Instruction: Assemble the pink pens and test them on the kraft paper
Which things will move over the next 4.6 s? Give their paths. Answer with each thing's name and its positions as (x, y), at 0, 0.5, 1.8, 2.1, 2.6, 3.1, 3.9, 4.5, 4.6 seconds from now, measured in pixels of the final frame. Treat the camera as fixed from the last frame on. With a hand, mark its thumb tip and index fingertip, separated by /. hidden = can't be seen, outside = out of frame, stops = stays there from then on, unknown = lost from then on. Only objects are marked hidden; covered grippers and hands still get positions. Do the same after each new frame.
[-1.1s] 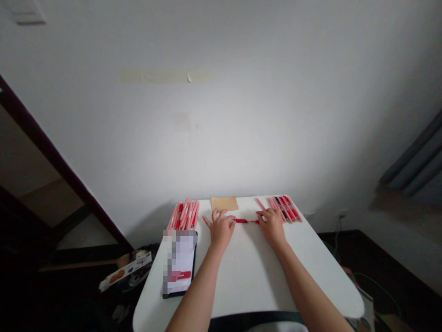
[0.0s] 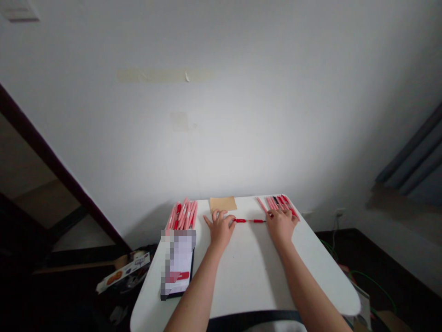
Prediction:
red capped pen: (249, 220) (250, 221) (256, 214) (258, 210) (266, 206) stops
left hand: (235, 223)/(236, 219) (237, 224)/(237, 220) (242, 210)/(244, 209) (248, 205)/(250, 205) (256, 204)/(255, 198) (263, 206)/(262, 201) (264, 205)/(262, 201) (247, 207)/(246, 201) (242, 208)/(241, 202)
right hand: (270, 213)/(269, 214) (271, 213)/(270, 215) (276, 214)/(273, 213) (270, 215)/(267, 213) (270, 214)/(269, 214) (272, 212)/(271, 214) (272, 212)/(271, 212) (256, 212)/(254, 209) (251, 213)/(249, 210)

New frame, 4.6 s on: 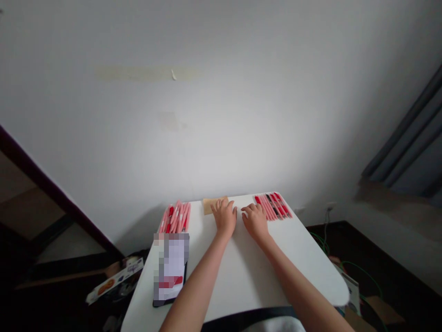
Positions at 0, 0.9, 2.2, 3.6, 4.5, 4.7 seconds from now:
pink pen barrel: hidden hidden (175, 217) (232, 216) stops
left hand: (235, 208)/(234, 202) (202, 216)/(201, 213) (187, 211)/(189, 208) (230, 220)/(233, 209) (223, 222)/(224, 218) (223, 220)/(224, 217)
right hand: (244, 213)/(242, 210) (218, 222)/(216, 223) (219, 222)/(217, 223) (238, 217)/(236, 214) (251, 211)/(246, 210) (249, 212)/(246, 210)

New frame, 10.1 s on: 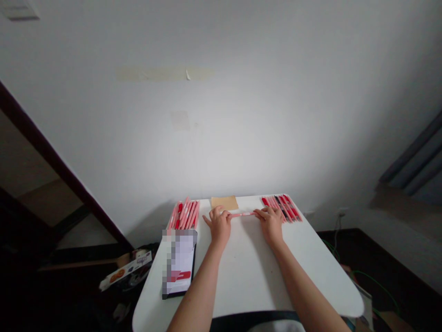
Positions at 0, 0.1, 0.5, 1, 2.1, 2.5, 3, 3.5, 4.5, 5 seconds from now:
pink pen barrel: (240, 215) (239, 214) (230, 212) stops
pink pen cap: (254, 214) (254, 213) (253, 210) (253, 211) (252, 211) (249, 216) (245, 218) (245, 217) (249, 215) (250, 214)
small pink pen tip cone: hidden hidden (246, 209) (246, 210) (245, 210) (241, 217) (237, 221) (237, 221) (241, 216) (242, 215)
white pen refill: hidden hidden (237, 211) (230, 204) (227, 207) stops
left hand: (230, 216)/(231, 216) (230, 216)/(230, 216) (226, 215)/(227, 214) (223, 214)/(221, 214) (226, 216)/(222, 216) (235, 222)/(235, 218) (236, 223)/(236, 220) stops

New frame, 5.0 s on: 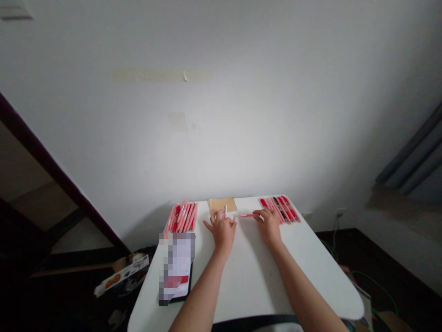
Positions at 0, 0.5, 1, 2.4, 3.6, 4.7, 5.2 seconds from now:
pink pen cap: (249, 216) (249, 216) (247, 217) (249, 216) (250, 214) (250, 227) (246, 225)
left hand: (235, 222)/(234, 224) (235, 222)/(234, 222) (238, 224)/(238, 221) (239, 224)/(239, 223) (238, 223)/(237, 223) (227, 219)/(225, 214) (224, 218)/(223, 218)
right hand: (256, 214)/(253, 213) (256, 214)/(253, 213) (256, 213)/(252, 213) (258, 212)/(253, 211) (259, 214)/(256, 211) (251, 220)/(247, 218) (246, 218)/(241, 215)

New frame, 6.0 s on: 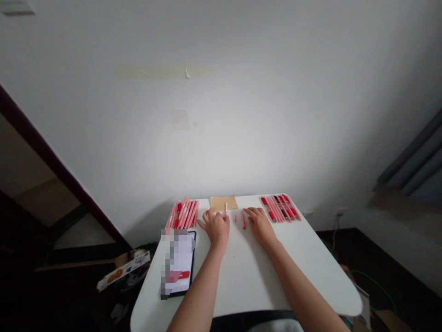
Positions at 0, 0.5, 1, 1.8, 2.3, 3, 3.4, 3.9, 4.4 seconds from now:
white pen refill: (227, 207) (229, 206) (240, 214) (244, 213) (246, 211) (246, 211) (247, 211) (246, 211) (243, 214)
left hand: (225, 215)/(224, 218) (226, 214)/(224, 217) (238, 218)/(236, 218) (229, 213)/(228, 214) (226, 213)/(226, 212) (223, 214)/(220, 215) (221, 215)/(219, 216) (221, 215)/(218, 214) (231, 216)/(231, 211)

